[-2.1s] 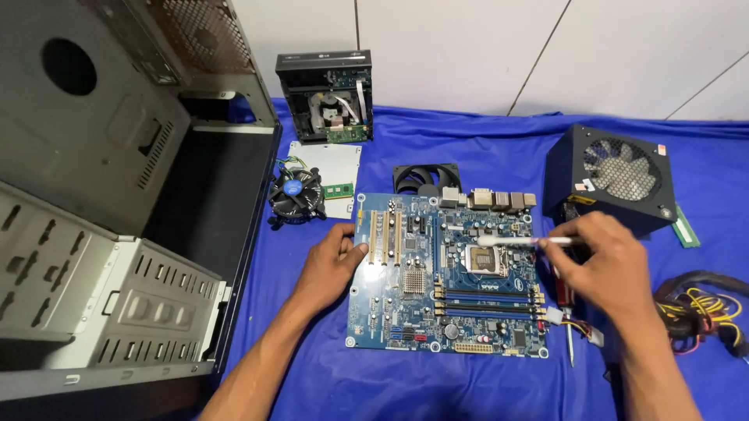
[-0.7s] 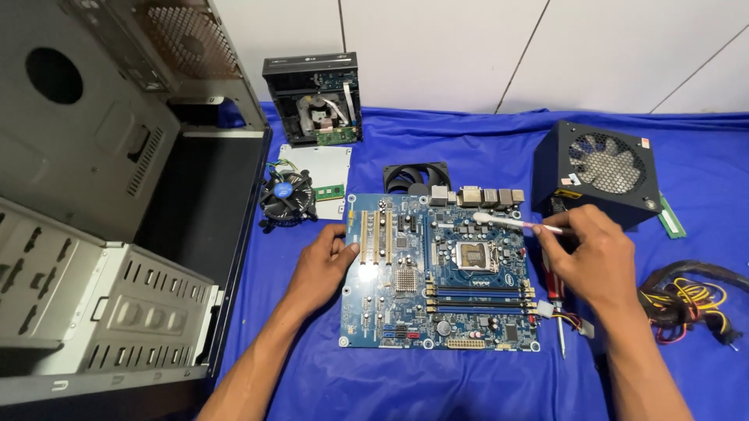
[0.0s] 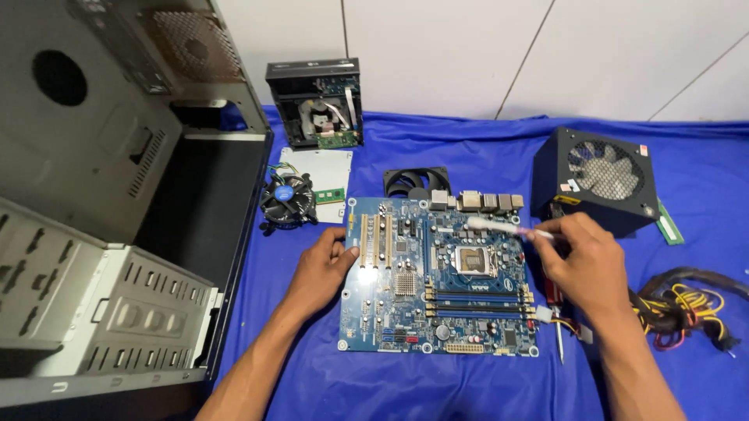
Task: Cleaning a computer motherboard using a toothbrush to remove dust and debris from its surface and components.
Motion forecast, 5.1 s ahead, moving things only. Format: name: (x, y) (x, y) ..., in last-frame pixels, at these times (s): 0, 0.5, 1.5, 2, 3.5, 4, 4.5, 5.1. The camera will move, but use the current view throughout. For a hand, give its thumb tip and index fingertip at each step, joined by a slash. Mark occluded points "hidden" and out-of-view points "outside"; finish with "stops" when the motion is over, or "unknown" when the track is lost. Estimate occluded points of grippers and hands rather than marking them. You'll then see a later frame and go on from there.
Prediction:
white and pink toothbrush: (517, 229) (511, 242) (511, 245) (513, 236) (510, 240) (512, 244) (512, 234) (514, 234)

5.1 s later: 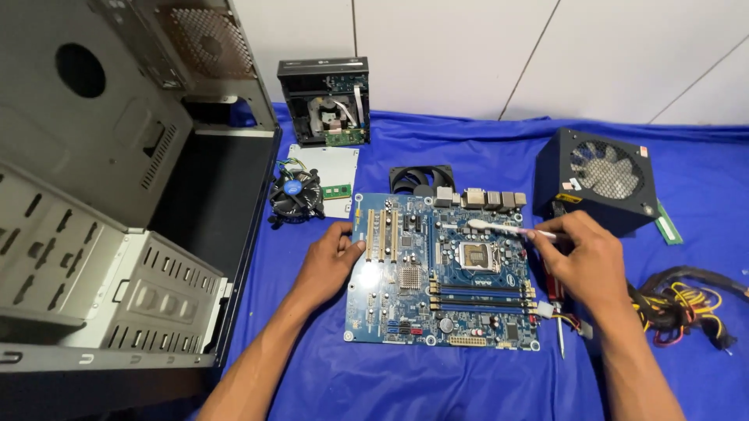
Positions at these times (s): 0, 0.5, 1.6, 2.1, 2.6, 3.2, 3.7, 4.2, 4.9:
white and pink toothbrush: (517, 230) (518, 239) (520, 243) (517, 232) (501, 230) (458, 222) (450, 219) (429, 239) (426, 237)
right hand: (530, 234)/(538, 232) (532, 241)/(541, 242) (531, 245)/(540, 246) (530, 237)/(536, 235) (513, 237)/(518, 231) (488, 238)/(470, 226) (483, 236)/(468, 226) (455, 248)/(440, 239) (453, 248)/(437, 243)

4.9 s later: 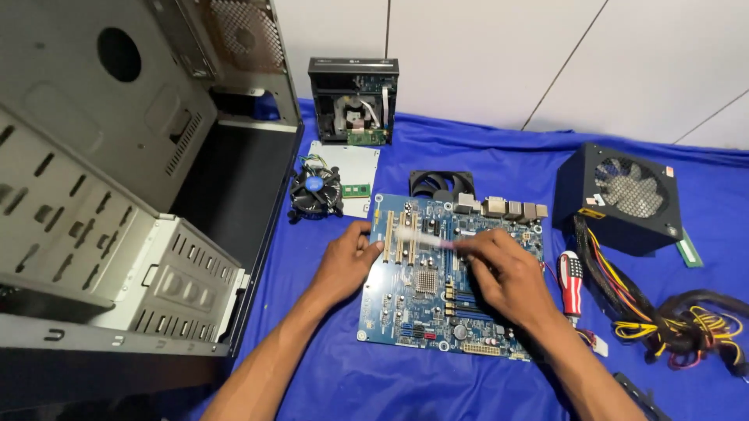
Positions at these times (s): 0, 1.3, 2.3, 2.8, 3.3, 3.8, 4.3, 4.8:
white and pink toothbrush: (446, 243) (468, 221) (473, 273) (478, 276) (502, 249) (467, 281) (474, 275) (475, 276)
right hand: (472, 257)/(456, 250) (492, 235)/(479, 223) (502, 278)/(488, 274) (508, 282)/(497, 279) (531, 260)/(518, 255) (494, 287)/(486, 285) (503, 280)/(500, 279) (511, 282)/(501, 277)

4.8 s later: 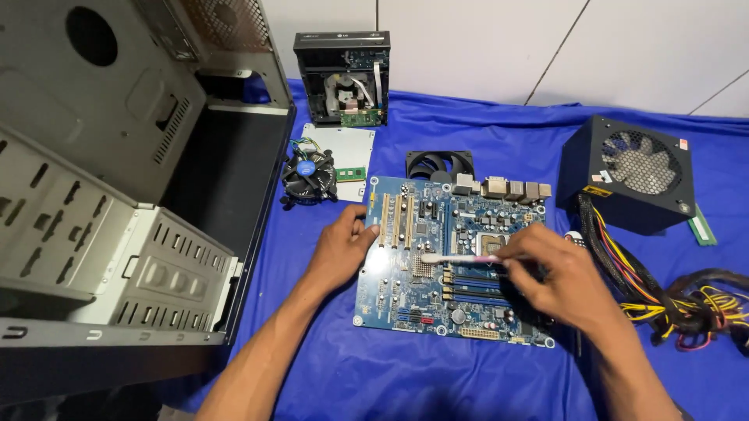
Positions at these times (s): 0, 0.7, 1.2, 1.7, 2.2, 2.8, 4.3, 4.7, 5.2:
white and pink toothbrush: (473, 258) (433, 309) (424, 328) (420, 302) (432, 319) (420, 318) (469, 340) (474, 347) (440, 351)
right hand: (510, 264)/(500, 259) (426, 346)/(435, 323) (415, 363)/(424, 350) (411, 338)/(422, 328) (461, 357)/(450, 331) (451, 339)/(439, 321) (502, 364)/(491, 346) (508, 372)/(498, 355) (469, 375)/(462, 359)

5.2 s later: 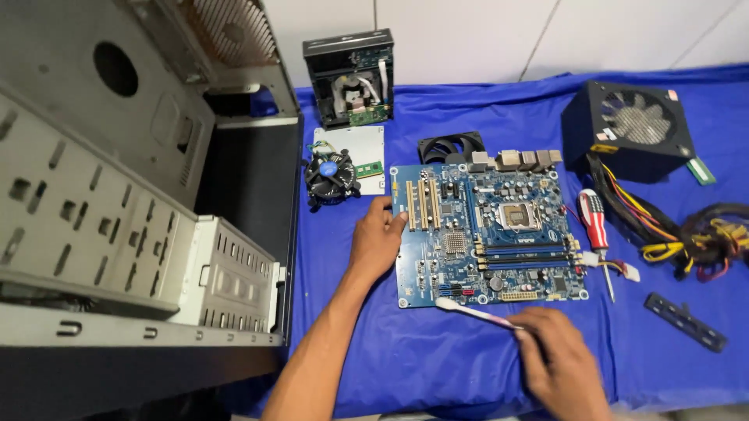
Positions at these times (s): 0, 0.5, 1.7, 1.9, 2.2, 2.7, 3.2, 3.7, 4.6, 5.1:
white and pink toothbrush: (488, 317) (524, 312) (564, 296) (524, 306) (506, 300) (507, 305) (580, 295) (584, 303) (590, 290) (577, 299)
right hand: (520, 334)/(510, 321) (560, 333)/(548, 321) (600, 322)/(588, 307) (533, 344)/(532, 319) (511, 335)/(510, 318) (511, 336)/(510, 322) (586, 327)/(587, 308) (589, 333)/(589, 317) (589, 322)/(592, 304) (584, 332)/(582, 313)

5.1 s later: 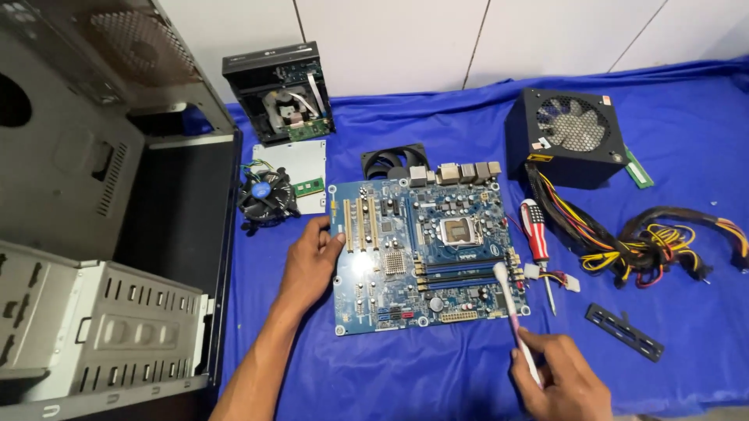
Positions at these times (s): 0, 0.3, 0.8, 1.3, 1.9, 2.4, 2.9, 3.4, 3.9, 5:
white and pink toothbrush: (513, 316) (501, 323) (506, 323) (455, 329) (497, 309) (480, 315) (460, 331) (522, 296) (544, 287) (448, 247)
right hand: (519, 350)/(517, 331) (513, 354)/(509, 339) (510, 368)/(513, 377) (456, 365)/(460, 346) (495, 344)/(498, 322) (483, 346)/(483, 328) (463, 366)/(461, 348) (552, 314)/(537, 299) (579, 315)/(569, 296) (452, 270)/(453, 246)

